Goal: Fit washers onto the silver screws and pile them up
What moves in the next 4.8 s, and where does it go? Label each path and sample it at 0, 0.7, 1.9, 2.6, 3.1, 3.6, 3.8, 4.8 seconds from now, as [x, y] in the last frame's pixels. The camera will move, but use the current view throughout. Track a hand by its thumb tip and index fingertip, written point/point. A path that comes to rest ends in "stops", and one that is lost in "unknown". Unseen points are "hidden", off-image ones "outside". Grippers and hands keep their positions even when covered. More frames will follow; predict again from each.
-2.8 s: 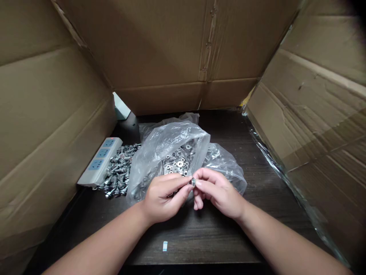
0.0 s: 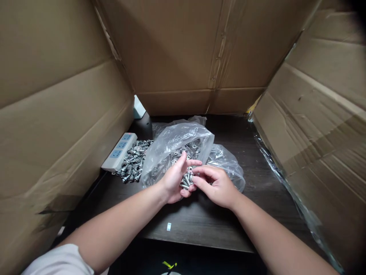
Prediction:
handful of silver screws: [187, 180] [188, 190] hidden hidden hidden hidden hidden hidden
silver screw: hidden hidden [212, 200] [215, 211] [213, 206] [206, 187] [197, 170] [190, 155]
flat silver washer: hidden hidden hidden hidden hidden [195, 168] [203, 164] [188, 155]
left hand: [188, 152]/[201, 165] [192, 159]/[199, 177] [209, 207]/[212, 199] [212, 218]/[214, 210] [210, 212]/[214, 206] [201, 194]/[206, 187] [194, 177]/[198, 171] [189, 161]/[189, 157]
right hand: [194, 179]/[190, 175] [195, 189]/[183, 185] [220, 174]/[214, 164] [185, 176]/[189, 179] [189, 177]/[189, 181] [197, 167]/[197, 163] [208, 167]/[205, 158] [218, 162]/[206, 155]

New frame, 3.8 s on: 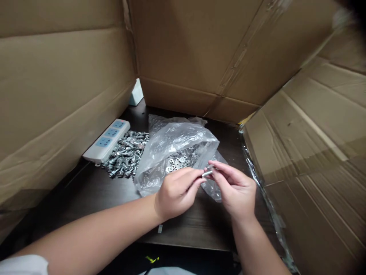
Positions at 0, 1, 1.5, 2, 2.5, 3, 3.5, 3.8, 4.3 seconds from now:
silver screw: [206, 174] [200, 158] [197, 157] [194, 155] [208, 174] [208, 171] stops
flat silver washer: [210, 169] [197, 158] [193, 158] [191, 156] [206, 175] [205, 171] stops
silver hex nut: hidden hidden hidden hidden [226, 168] [214, 171] stops
left hand: [202, 181]/[210, 175] [199, 163]/[197, 159] [192, 161]/[192, 158] [192, 159]/[191, 156] [209, 175]/[206, 175] [206, 173]/[206, 171] [205, 173]/[206, 171] [205, 174]/[206, 172] [206, 175]/[207, 177]
right hand: [215, 172]/[213, 163] [227, 169]/[222, 161] unknown

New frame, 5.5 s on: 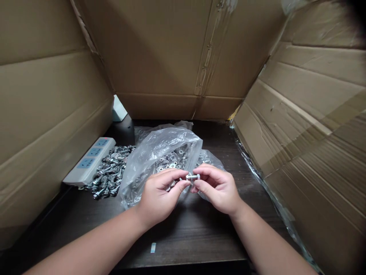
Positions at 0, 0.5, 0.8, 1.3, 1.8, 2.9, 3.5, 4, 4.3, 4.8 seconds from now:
left hand: [187, 180]/[190, 176] [190, 181]/[192, 177] [189, 180]/[191, 177] [191, 183]/[193, 180] [190, 185]/[194, 183] [190, 185]/[196, 182] [189, 185]/[194, 181] [189, 179]/[190, 177] stops
right hand: [196, 184]/[193, 175] [204, 172]/[194, 171] [195, 182]/[194, 176] [203, 165]/[193, 180] [195, 177]/[195, 189] [201, 165]/[193, 184] [195, 181]/[191, 180] [198, 179]/[192, 170] [195, 181]/[190, 179] [199, 173]/[192, 171]

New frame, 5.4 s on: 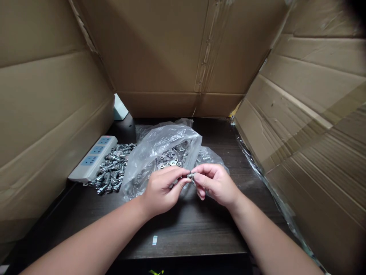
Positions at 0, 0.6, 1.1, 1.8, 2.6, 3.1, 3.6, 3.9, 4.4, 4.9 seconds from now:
silver screw: [191, 176] [190, 169] [191, 175] [190, 171] [191, 173] [190, 175] [191, 174] [190, 171] [191, 177] [189, 169]
flat silver washer: [190, 176] [188, 169] [189, 175] [188, 171] [189, 173] [189, 175] [190, 174] [189, 171] [190, 177] [187, 169]
silver hex nut: [193, 176] [192, 169] [192, 176] [192, 171] [192, 173] [192, 175] [192, 174] [192, 171] [193, 177] [190, 169]
left hand: [188, 180]/[193, 177] [187, 172]/[187, 170] [188, 180]/[194, 176] [188, 173]/[189, 172] [188, 175]/[190, 173] [188, 178]/[192, 176] [188, 175]/[190, 173] [187, 174]/[189, 171] [190, 177]/[194, 177] [187, 172]/[187, 169]
right hand: [193, 176]/[191, 178] [193, 175]/[191, 166] [193, 175]/[193, 180] [190, 177]/[190, 169] [198, 166]/[194, 169] [193, 177]/[192, 176] [196, 164]/[191, 174] [192, 177]/[190, 170] [192, 170]/[192, 185] [193, 173]/[191, 168]

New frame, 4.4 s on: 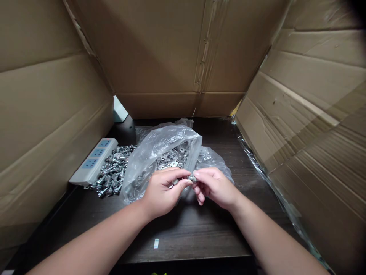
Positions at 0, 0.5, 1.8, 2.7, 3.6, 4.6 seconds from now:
silver screw: [192, 179] [190, 171] [191, 174] stops
flat silver washer: [191, 179] [188, 171] [189, 174] stops
silver hex nut: [193, 179] [191, 171] [191, 174] stops
left hand: [191, 179]/[195, 179] [187, 174]/[188, 171] [189, 176]/[190, 174] [187, 174]/[188, 172] [189, 177]/[191, 176] [188, 175]/[189, 173]
right hand: [193, 172]/[193, 186] [194, 175]/[192, 169] [192, 178]/[191, 174] [193, 179]/[192, 171] [197, 167]/[193, 175] [194, 174]/[192, 169]

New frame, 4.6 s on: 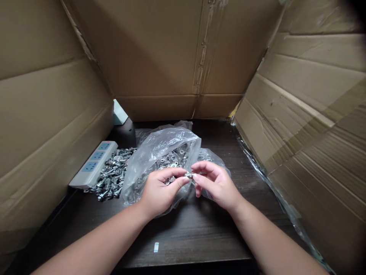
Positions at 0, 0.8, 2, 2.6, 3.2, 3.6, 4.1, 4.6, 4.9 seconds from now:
left hand: [187, 177]/[188, 175] [190, 179]/[191, 177] [189, 178]/[189, 174] [189, 178]/[188, 174] [190, 175]/[187, 175] [193, 182]/[193, 181] [189, 175]/[186, 174] [191, 176]/[189, 177] [191, 179]/[190, 177]
right hand: [194, 176]/[191, 171] [194, 170]/[192, 181] [190, 180]/[189, 176] [195, 169]/[191, 177] [191, 178]/[189, 177] [192, 174]/[194, 189] [190, 179]/[189, 174] [191, 180]/[190, 183] [191, 173]/[192, 188]

